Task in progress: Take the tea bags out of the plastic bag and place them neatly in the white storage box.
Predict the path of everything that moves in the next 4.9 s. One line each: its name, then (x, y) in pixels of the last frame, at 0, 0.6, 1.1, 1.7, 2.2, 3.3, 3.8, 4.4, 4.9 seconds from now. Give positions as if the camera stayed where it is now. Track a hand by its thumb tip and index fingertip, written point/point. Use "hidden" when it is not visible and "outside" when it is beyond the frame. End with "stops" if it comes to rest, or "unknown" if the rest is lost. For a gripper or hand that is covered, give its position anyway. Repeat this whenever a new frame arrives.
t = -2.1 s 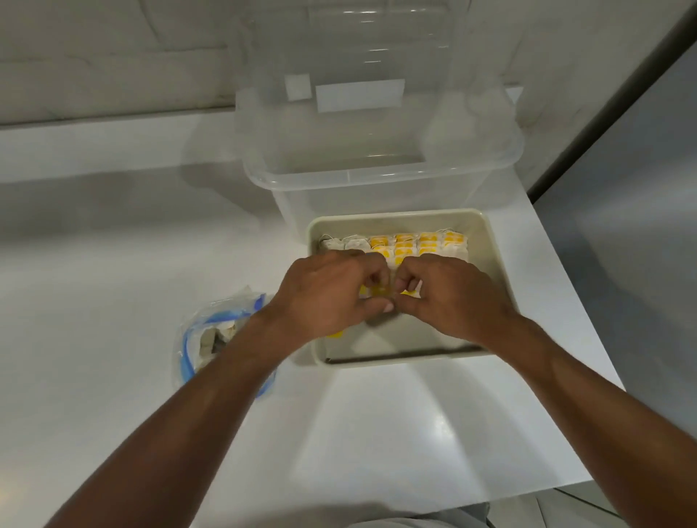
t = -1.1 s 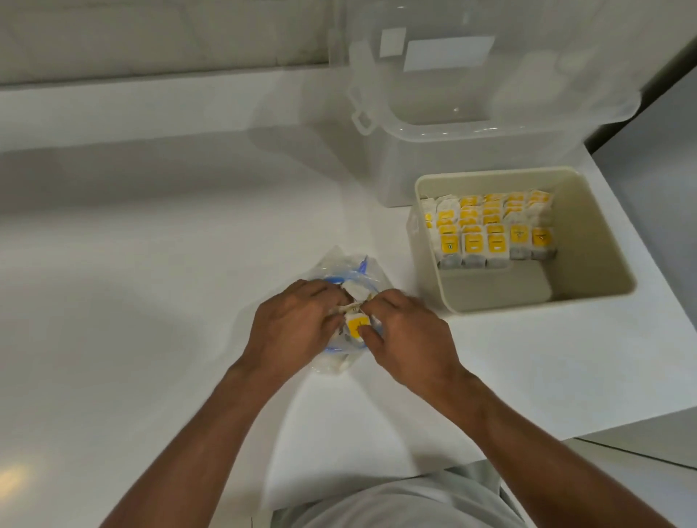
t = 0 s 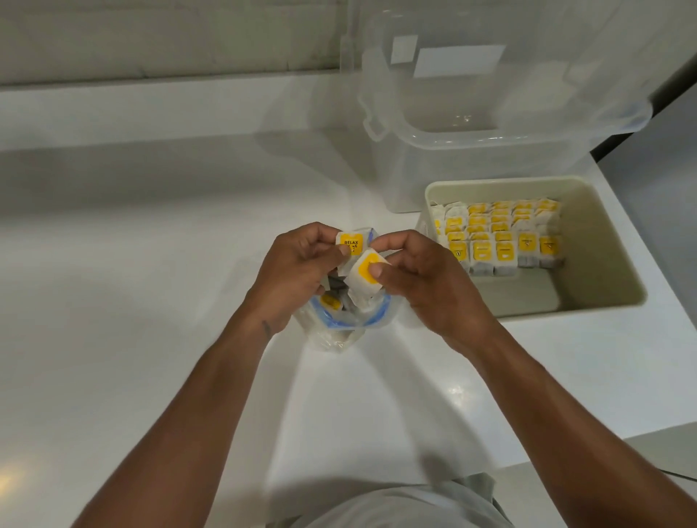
tea bag with yellow tag: (351, 246) (341, 257) (350, 270) (389, 261) (535, 240) (536, 257) (534, 249) (545, 248) (539, 252)
tea bag with yellow tag: (368, 272) (368, 269) (383, 271) (423, 270) (567, 238) (577, 258) hidden hidden hidden
left hand: (345, 244)/(349, 243) (340, 247)/(339, 250) (351, 253)/(354, 243) (381, 259)/(393, 256) (534, 234)/(533, 226) (535, 245)/(525, 233) (545, 267)/(519, 250) (552, 259)/(526, 242) (471, 261)/(455, 260)
right hand: (371, 263)/(371, 253) (364, 265)/(365, 255) (402, 259)/(380, 241) (424, 266)/(415, 243) (567, 237)/(556, 223) (579, 228)/(578, 240) (566, 250)/(566, 256) (565, 255)/(563, 253) (516, 272)/(518, 268)

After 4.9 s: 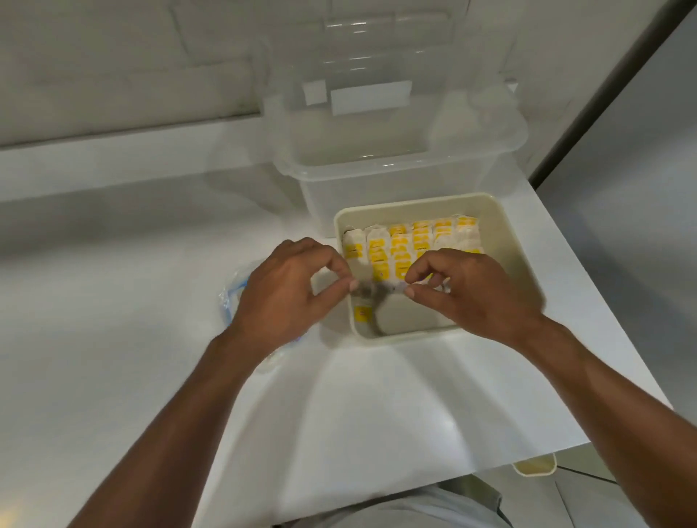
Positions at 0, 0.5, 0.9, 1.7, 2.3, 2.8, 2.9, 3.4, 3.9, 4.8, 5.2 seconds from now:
tea bag with yellow tag: (256, 332) (254, 338) (253, 342) (243, 340) (281, 328) (291, 309) (294, 309) (290, 317) (284, 328) (284, 316) (271, 307)
white tea bag with dangling tag: hidden hidden hidden hidden hidden hidden (272, 318) (267, 321) (263, 322) (257, 318) (239, 304)
left hand: (352, 280)/(342, 281) (267, 311)/(265, 302) (254, 357)/(255, 342) (246, 322)/(247, 325) (261, 333)/(269, 320) (273, 330)/(272, 329) (261, 318)/(257, 321) (262, 332)/(276, 307) (256, 318)/(266, 317) (258, 305)/(260, 284) (238, 291)/(239, 276)
right hand: (405, 289)/(410, 284) (296, 331)/(298, 312) (289, 353)/(288, 349) (259, 360)/(270, 334) (293, 321)/(296, 326) (303, 303)/(301, 304) (304, 303)/(301, 305) (287, 313)/(296, 318) (286, 323)/(288, 327) (283, 304)/(286, 309) (270, 299)/(270, 295)

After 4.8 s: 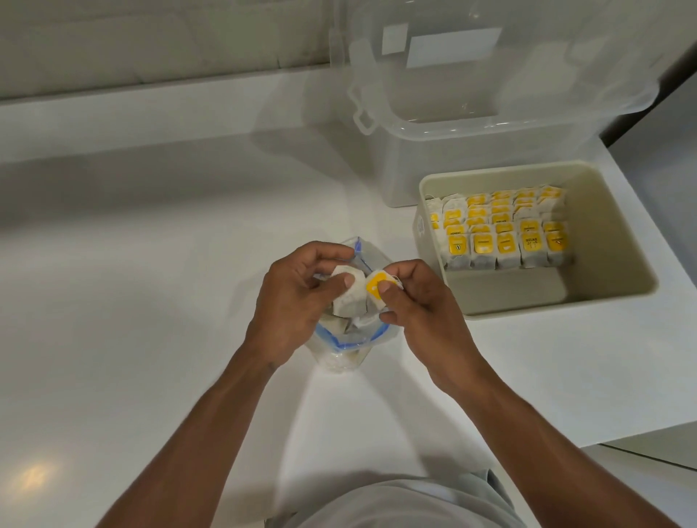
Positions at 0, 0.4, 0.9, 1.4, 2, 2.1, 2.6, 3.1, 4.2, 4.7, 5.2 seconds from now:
tea bag with yellow tag: (379, 290) (366, 280) (356, 282) (385, 266) (489, 235) (498, 241) (478, 263) (463, 273) (460, 260) stops
white tea bag with dangling tag: (348, 292) (330, 276) (333, 288) (352, 278) (465, 237) (475, 243) (455, 267) (442, 268) (440, 270) (448, 263) (457, 254)
left hand: (349, 277)/(351, 255) (327, 262)/(330, 246) (343, 269)/(350, 263) (359, 265)/(367, 257) (466, 229)/(476, 222) (478, 233)/(486, 223) (466, 237)/(460, 240) (452, 230)/(453, 229) (439, 232)/(440, 229) (443, 233)/(439, 229) (456, 243)/(445, 227)
right hand: (379, 277)/(379, 283) (366, 271)/(364, 267) (359, 279)/(357, 271) (388, 264)/(393, 259) (494, 227)/(494, 224) (503, 234)/(505, 229) (482, 258)/(492, 252) (465, 265)/(463, 253) (466, 270)/(478, 246) (462, 273)/(473, 246) (469, 265)/(482, 262)

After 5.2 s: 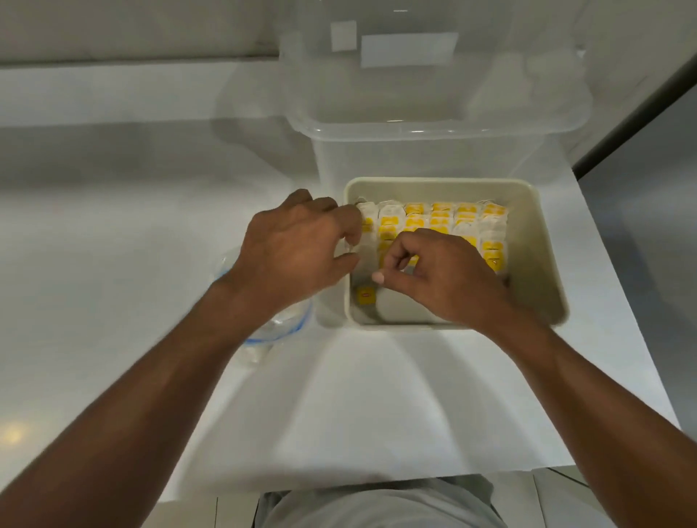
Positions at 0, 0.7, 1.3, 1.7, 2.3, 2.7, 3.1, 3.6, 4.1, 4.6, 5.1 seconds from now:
white tea bag with dangling tag: hidden (245, 326) (248, 321) (261, 301) (279, 316) (276, 310) (256, 314) (266, 301) (240, 291) (253, 287) (272, 288)
tea bag with yellow tag: hidden hidden hidden hidden hidden (273, 294) (256, 281) (240, 281) (232, 270) (238, 275) (226, 284)
left hand: (361, 250)/(353, 233) (246, 346)/(246, 314) (235, 316)/(234, 313) (245, 298)/(248, 297) (277, 302)/(270, 301) (266, 292)/(263, 296) (241, 301)/(244, 287) (235, 265)/(232, 269) (223, 261)/(226, 268) (234, 266)/(239, 263) (222, 272)/(231, 267)
right hand: (374, 274)/(390, 272) (268, 330)/(264, 312) (255, 331)/(263, 313) (255, 299)/(265, 297) (288, 302)/(292, 282) (289, 314)/(276, 293) (266, 302)/(267, 297) (270, 293)/(275, 295) (251, 275)/(251, 273) (260, 278)/(262, 270) (274, 273)/(279, 273)

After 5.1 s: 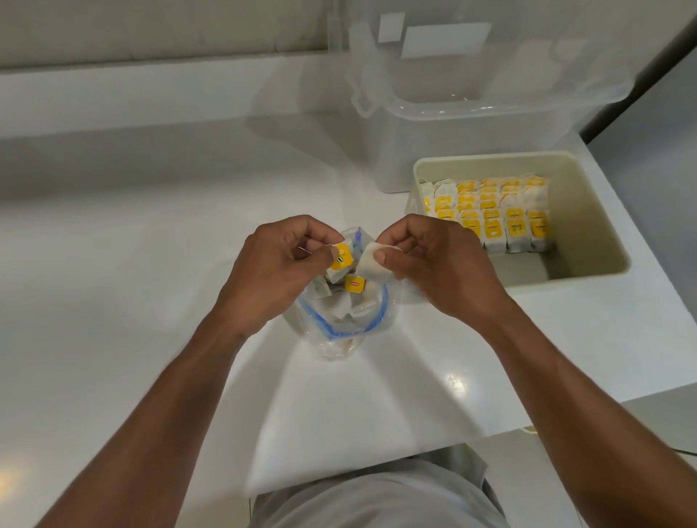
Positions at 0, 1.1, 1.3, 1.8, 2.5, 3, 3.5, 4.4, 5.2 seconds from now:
white tea bag with dangling tag: (376, 263) (582, 169) (575, 200) (529, 254) (502, 244) (505, 244) (499, 245) stops
tea bag with yellow tag: (340, 261) (546, 176) (545, 200) (503, 263) (475, 245) stops
left hand: (335, 249)/(343, 244) (549, 166)/(555, 157) (547, 191)/(563, 181) (506, 249)/(515, 244) (474, 227)/(480, 225) (482, 234)/(468, 213) (478, 240)/(462, 222) (481, 240)/(462, 226) (447, 245)/(429, 222)
right hand: (379, 248)/(381, 248) (590, 149)/(593, 148) (574, 183)/(574, 181) (529, 240)/(531, 239) (501, 226)/(500, 224) (501, 241)/(506, 222) (495, 247)/(505, 225) (494, 256)/(499, 241) (456, 246)/(462, 237)

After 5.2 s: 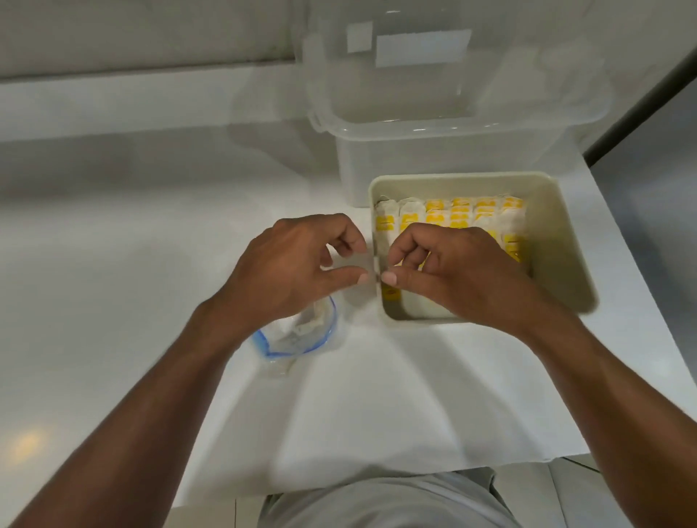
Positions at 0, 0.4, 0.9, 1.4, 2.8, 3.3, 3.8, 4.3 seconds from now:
tea bag with yellow tag: hidden hidden hidden (306, 315) (306, 306) (281, 317) (299, 300) (287, 305)
white tea bag: hidden hidden hidden (277, 300) (270, 296) (270, 287) (268, 293) (273, 284)
left hand: (373, 275)/(360, 249) (286, 307)/(279, 288) (255, 317)/(272, 292) (277, 283)/(278, 281) (264, 288)/(277, 290) (266, 286)/(276, 270) (264, 285)/(269, 290) (272, 283)/(275, 259)
right hand: (384, 276)/(394, 266) (286, 306)/(292, 289) (303, 320)/(310, 300) (301, 312)/(311, 307) (307, 286)/(301, 290) (283, 305)/(287, 305) (304, 287)/(307, 291) (291, 295)/(289, 294)

